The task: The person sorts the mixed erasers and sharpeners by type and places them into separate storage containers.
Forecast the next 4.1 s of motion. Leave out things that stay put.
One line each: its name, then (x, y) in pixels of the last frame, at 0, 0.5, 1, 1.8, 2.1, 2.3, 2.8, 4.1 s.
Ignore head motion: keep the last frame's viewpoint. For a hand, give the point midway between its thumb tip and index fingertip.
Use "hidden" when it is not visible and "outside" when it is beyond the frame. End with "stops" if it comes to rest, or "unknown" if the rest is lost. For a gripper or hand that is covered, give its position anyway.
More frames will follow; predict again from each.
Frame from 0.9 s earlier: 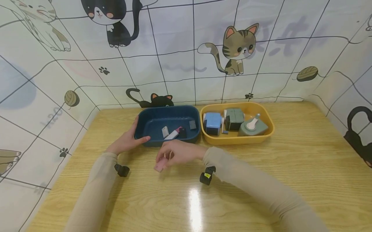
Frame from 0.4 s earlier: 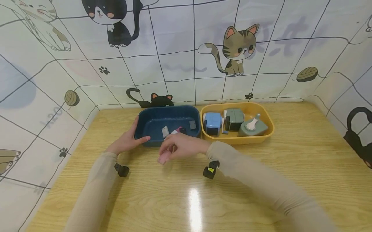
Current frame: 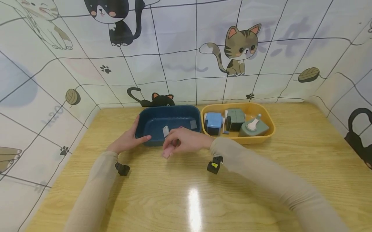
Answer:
pink eraser: (168, 152) (171, 143) (171, 137) (171, 125) (172, 121) (172, 120) (173, 119) (176, 123)
right hand: (170, 152) (172, 144) (173, 137) (173, 125) (173, 122) (174, 120) (174, 119) (176, 118)

